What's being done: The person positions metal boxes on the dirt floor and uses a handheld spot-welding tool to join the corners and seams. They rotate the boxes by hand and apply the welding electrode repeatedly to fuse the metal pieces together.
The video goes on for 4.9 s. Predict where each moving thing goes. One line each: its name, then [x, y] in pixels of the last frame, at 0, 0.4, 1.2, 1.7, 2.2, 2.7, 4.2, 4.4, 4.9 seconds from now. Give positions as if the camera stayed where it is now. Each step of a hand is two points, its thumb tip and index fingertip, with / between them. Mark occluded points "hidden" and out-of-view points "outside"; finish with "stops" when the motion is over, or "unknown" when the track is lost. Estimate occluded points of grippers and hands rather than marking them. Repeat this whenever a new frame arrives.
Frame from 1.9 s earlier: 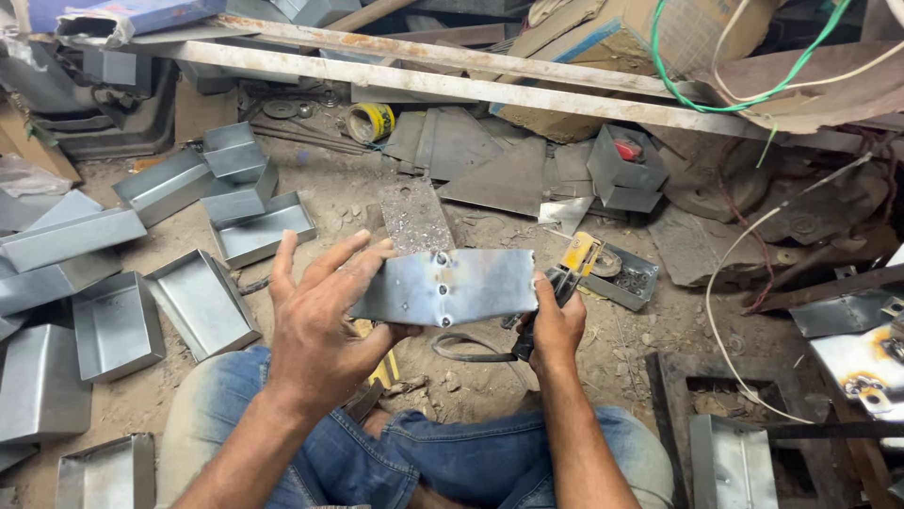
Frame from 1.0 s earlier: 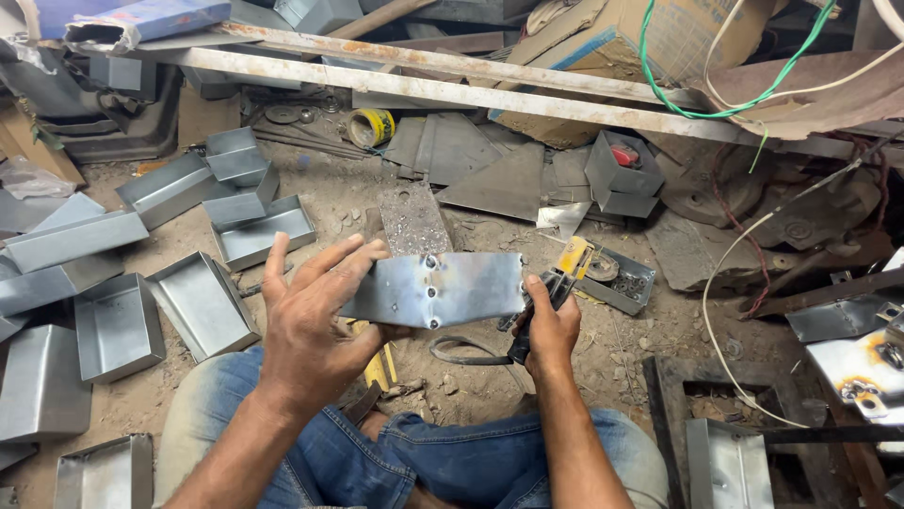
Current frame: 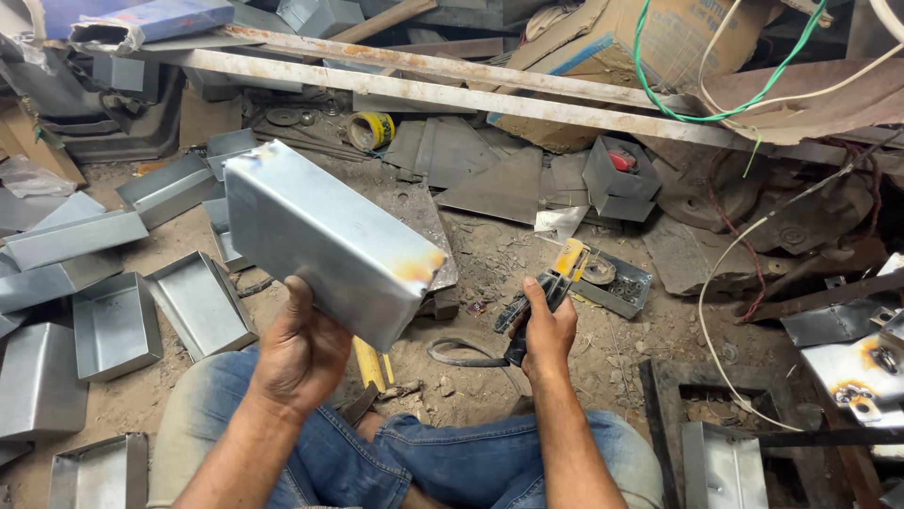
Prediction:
metal box with welded corners: [332, 243] [316, 237] [19, 352] outside outside hidden hidden hidden hidden
yellow and black welding electrode holder: [551, 293] [550, 295] [484, 318] [476, 315] [473, 316] [480, 312] [468, 283] [469, 290] [490, 359]
open sheet-metal box: [203, 308] [203, 308] [203, 308] [203, 308] [203, 308] [203, 308] [192, 305] [187, 308] [172, 316]
open sheet-metal box: [201, 304] [201, 304] [201, 304] [201, 304] [201, 304] [201, 304] [189, 301] [185, 304] [168, 311]
left hand: [290, 284]/[325, 259] [283, 274]/[335, 242] [15, 397]/outside outside [27, 454]/outside [44, 453]/outside [186, 313]/[151, 320] [185, 321]/[161, 332] [155, 323]/[141, 326]
right hand: [530, 280]/[532, 290] [529, 280]/[532, 291] [522, 277]/[526, 286] [521, 277]/[524, 287] [521, 277]/[524, 286] [524, 278]/[526, 287] [508, 296]/[514, 303] [506, 303]/[511, 309] [518, 336]/[513, 342]

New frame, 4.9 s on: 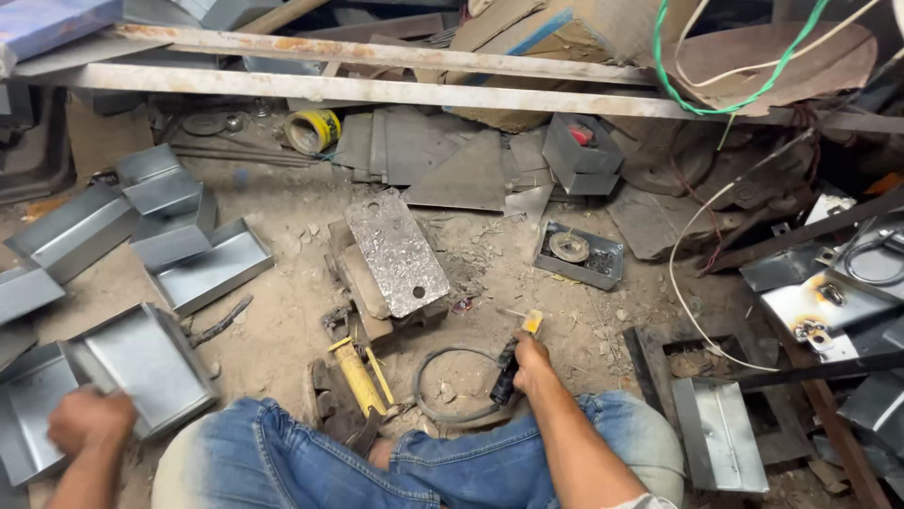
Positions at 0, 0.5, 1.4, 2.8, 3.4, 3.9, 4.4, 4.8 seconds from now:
open sheet-metal box: [147, 373] [256, 362] [463, 340] [484, 293] [430, 340] [424, 338] [418, 342] [428, 325]
open sheet-metal box: [141, 368] [229, 356] [421, 330] [135, 424] [159, 389] stops
right hand: [513, 324]/[509, 331] [524, 320]/[517, 328] [476, 329]/[434, 315] [538, 288]/[490, 279] [466, 349]/[445, 302] [458, 332]/[465, 282] [460, 368]/[444, 313] [462, 324]/[430, 327]

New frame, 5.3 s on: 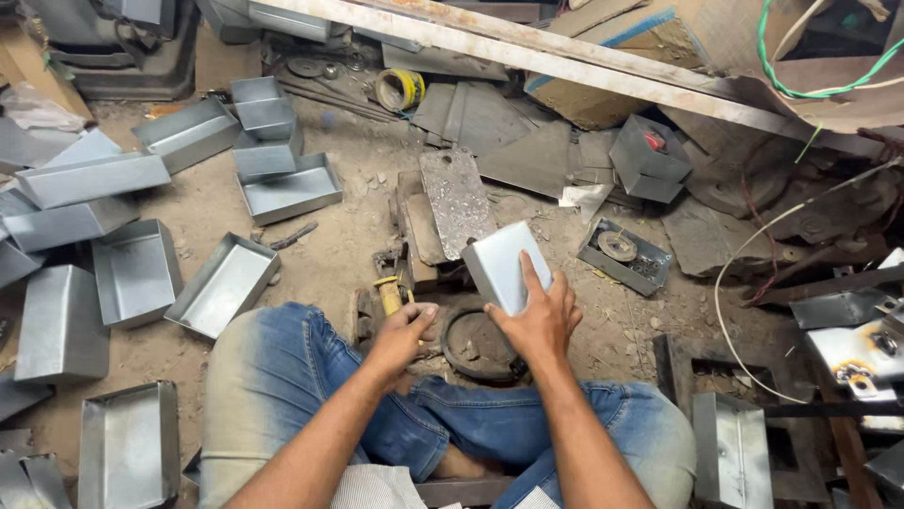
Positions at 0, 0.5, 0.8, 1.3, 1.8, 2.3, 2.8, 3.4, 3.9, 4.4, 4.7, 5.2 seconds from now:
open sheet-metal box: [508, 267] [501, 276] [470, 283] [443, 310] [440, 306] [439, 306] [443, 310] [463, 305] [454, 305] [468, 282] [440, 182] [422, 198]
left hand: [433, 313]/[438, 313] [435, 315]/[441, 311] [424, 309]/[443, 306] [389, 295]/[385, 291] [389, 295]/[389, 284] [387, 298]/[388, 283] [396, 302]/[393, 283] [401, 313]/[404, 287] [408, 312]/[386, 263] [472, 265]/[487, 239] [464, 173]/[471, 164] [444, 191]/[456, 175]
right hand: [488, 314]/[531, 254] [486, 305]/[541, 241] [487, 307]/[504, 258] [493, 300]/[505, 282] [508, 287]/[508, 296] [496, 291]/[508, 277] [509, 283]/[511, 271] [537, 280]/[540, 257] [513, 275]/[521, 255] [524, 283]/[540, 244] [556, 267]/[571, 239] [634, 257]/[623, 242]

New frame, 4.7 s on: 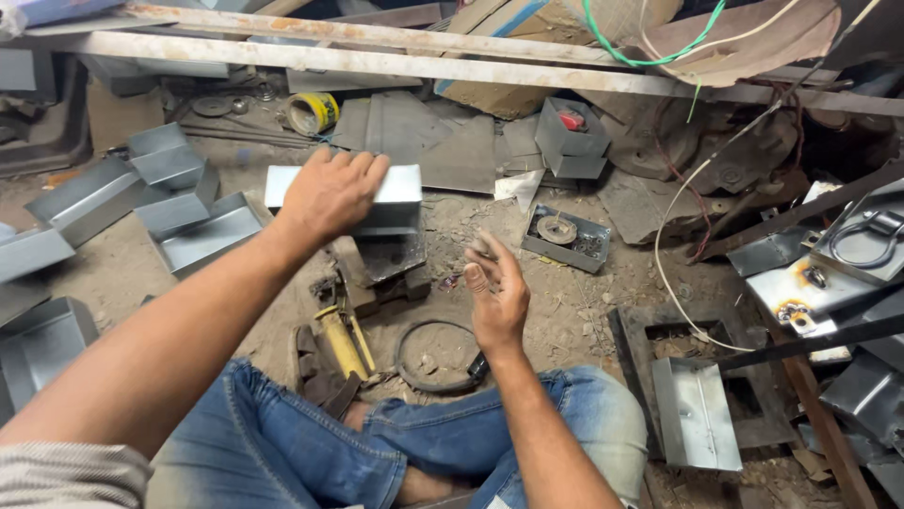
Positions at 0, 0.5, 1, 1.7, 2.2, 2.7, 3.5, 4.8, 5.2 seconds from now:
open sheet-metal box: [345, 199] [333, 218] [340, 210] [335, 206] [335, 210] [325, 216] [341, 215] [338, 228] [341, 221]
metal hammer: hidden hidden hidden hidden [702, 445] [584, 306] [427, 256] [449, 273] [438, 265]
left hand: [366, 186]/[374, 175] [355, 206]/[365, 188] [394, 232]/[382, 181] [401, 223]/[374, 183] [396, 221]/[379, 182] [366, 235]/[361, 194] [348, 247]/[345, 216] [364, 230]/[366, 209] [371, 237]/[370, 200]
right hand: [468, 266]/[485, 232] [550, 240]/[540, 226] [664, 472]/[672, 474] outside/[610, 505] [699, 480]/[677, 482] [585, 320]/[560, 311] [425, 261]/[416, 272] [444, 273]/[435, 282] [436, 258]/[424, 271]

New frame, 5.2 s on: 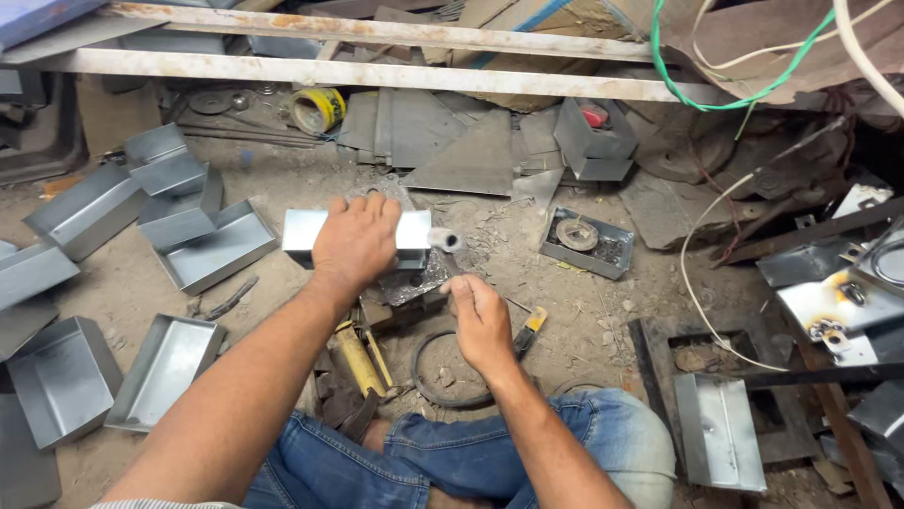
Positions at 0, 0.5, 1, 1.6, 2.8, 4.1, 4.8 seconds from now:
metal hammer: [460, 286] [476, 295] [469, 302] [445, 293] [446, 283] [653, 321] [599, 357]
left hand: [387, 254]/[386, 214] [394, 263]/[387, 214] [421, 257]/[386, 204] [418, 259]/[387, 207] [416, 259]/[386, 209] [426, 255]/[386, 214] [424, 255]/[385, 215]
right hand: [459, 279]/[445, 291] [470, 280]/[453, 293] [473, 282]/[452, 295] [456, 270]/[438, 288] [450, 262]/[438, 286] [639, 284]/[637, 283] [588, 362]/[588, 332]

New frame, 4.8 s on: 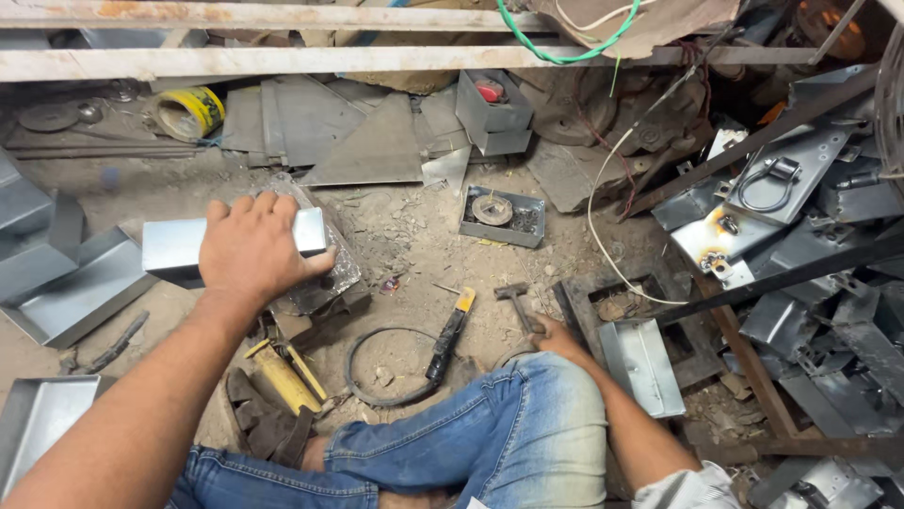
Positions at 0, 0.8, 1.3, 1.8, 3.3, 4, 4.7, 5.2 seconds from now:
yellow and black welding electrode holder: [449, 336] [445, 328] [444, 329] [447, 330] [461, 310] [464, 307] [458, 307] [454, 301]
open sheet-metal box: [233, 246] [226, 243] [223, 246] [226, 246] [236, 248] [234, 245] [238, 249] [257, 227]
left hand: [333, 254]/[283, 217] [325, 253]/[278, 214] [322, 254]/[273, 215] [323, 255]/[275, 212] [328, 259]/[281, 208] [328, 257]/[278, 209] [334, 244]/[281, 207] [347, 261]/[310, 204]
right hand: [522, 331]/[518, 303] [430, 300]/[456, 311] [439, 330]/[435, 329] [444, 318]/[435, 316] [468, 282]/[473, 285] [493, 267]/[459, 281] [478, 265]/[448, 281] [458, 267]/[445, 276]

